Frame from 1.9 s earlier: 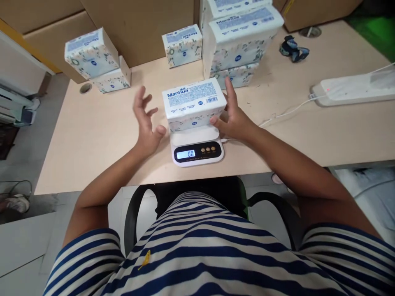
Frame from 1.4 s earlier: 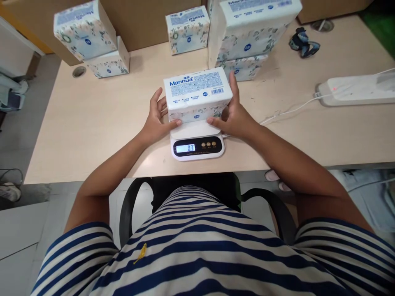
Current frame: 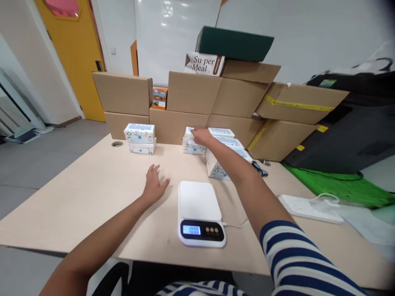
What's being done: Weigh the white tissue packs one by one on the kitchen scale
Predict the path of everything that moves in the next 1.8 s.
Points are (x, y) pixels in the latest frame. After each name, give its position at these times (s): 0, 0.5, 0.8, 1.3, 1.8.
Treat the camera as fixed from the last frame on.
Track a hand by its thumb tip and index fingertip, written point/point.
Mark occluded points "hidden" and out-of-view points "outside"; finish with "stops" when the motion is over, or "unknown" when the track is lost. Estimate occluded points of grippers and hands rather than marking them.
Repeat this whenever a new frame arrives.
white Manhua tissue pack: (140, 133) (141, 136) (144, 137) (154, 149) (206, 188)
left hand: (168, 178)/(160, 166) (149, 173)/(140, 163) (144, 173)/(135, 170) (144, 168)/(138, 168) (151, 163)/(137, 158)
right hand: (193, 138)/(192, 133) (141, 137)/(141, 128) (144, 145)/(146, 132) (160, 163)/(147, 134) (214, 214)/(207, 172)

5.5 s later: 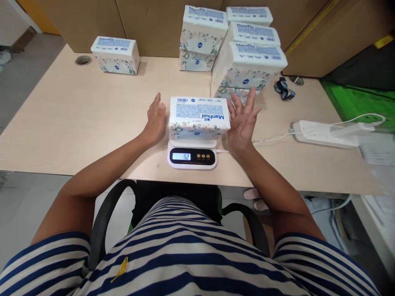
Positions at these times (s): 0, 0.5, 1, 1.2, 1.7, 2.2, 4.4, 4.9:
white Manhua tissue pack: (199, 118) (199, 118) (192, 119) (189, 109) (183, 75) (183, 72) (188, 67) (188, 67)
left hand: (161, 105)/(165, 95) (159, 102)/(161, 91) (159, 104)/(160, 99) (155, 103)/(158, 98) (150, 101)/(151, 97) (155, 106)/(150, 99) unknown
right hand: (249, 120)/(251, 84) (221, 122)/(245, 89) (188, 145)/(171, 97) (184, 123)/(162, 77) (182, 84)/(173, 65) (177, 76)/(184, 70) (249, 107)/(248, 86) (239, 109)/(245, 95)

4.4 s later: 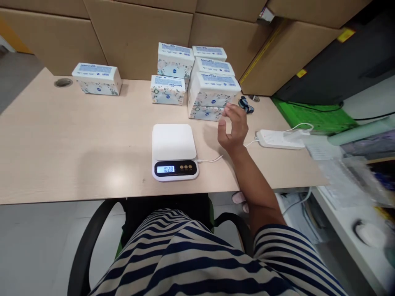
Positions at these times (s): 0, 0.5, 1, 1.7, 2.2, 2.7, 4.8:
white Manhua tissue pack: (97, 79) (97, 79) (102, 82) (113, 87) (183, 135) (179, 133) (175, 131)
right hand: (220, 124)/(217, 107) (212, 125)/(214, 115) (210, 128)/(209, 118) (111, 123)/(116, 93) (188, 134)/(191, 139) (184, 146)/(208, 110) (180, 151)/(173, 114)

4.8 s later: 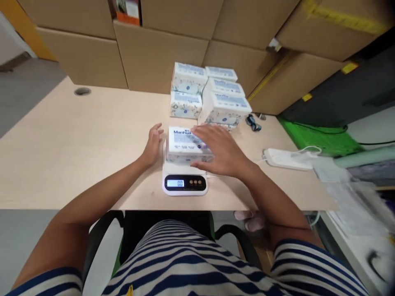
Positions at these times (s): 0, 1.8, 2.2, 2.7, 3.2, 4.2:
white Manhua tissue pack: (188, 144) (190, 87) stops
right hand: (191, 163)/(188, 128) (217, 145)/(209, 125) (207, 153)/(193, 133) (206, 151)/(194, 135) (206, 148)/(192, 137) (223, 135)/(207, 129)

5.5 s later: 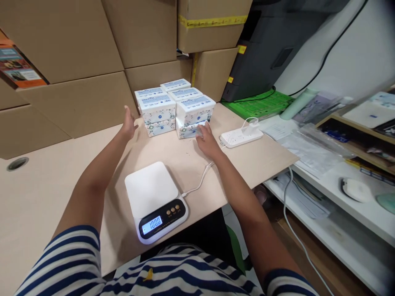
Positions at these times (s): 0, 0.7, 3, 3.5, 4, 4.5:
white Manhua tissue pack: (157, 109) (152, 110) (158, 178) stops
left hand: (123, 101)/(133, 102) (102, 155)/(84, 151) unknown
right hand: (196, 134)/(196, 126) (163, 124)/(151, 103) (182, 150)/(156, 133) (171, 162)/(165, 134) (168, 169)/(163, 138) (174, 165)/(165, 141)

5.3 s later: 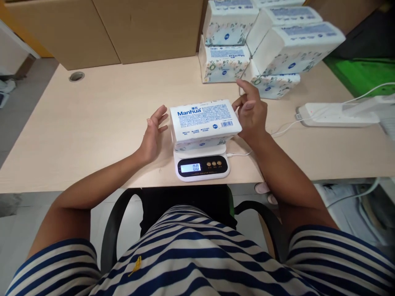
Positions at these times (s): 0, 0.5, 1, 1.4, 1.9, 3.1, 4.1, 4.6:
white Manhua tissue pack: (225, 63) (225, 63) (225, 63) (225, 63) (225, 63) (213, 68) (191, 135) (195, 126)
white Manhua tissue pack: (204, 124) (204, 124) (196, 126) (139, 86) (114, 81) (101, 64) stops
left hand: (143, 118)/(167, 104) (151, 116)/(170, 106) (132, 95)/(128, 89) (90, 90)/(101, 91) (98, 98)/(100, 97) (103, 98)/(90, 93) (116, 94)/(101, 90) (114, 95)/(104, 89)
right hand: (246, 106)/(230, 80) (249, 106)/(230, 85) (201, 144)/(179, 106) (141, 102)/(123, 67) (121, 96)/(103, 68) (201, 88)/(199, 60) (190, 148)/(157, 112) (189, 145)/(170, 98)

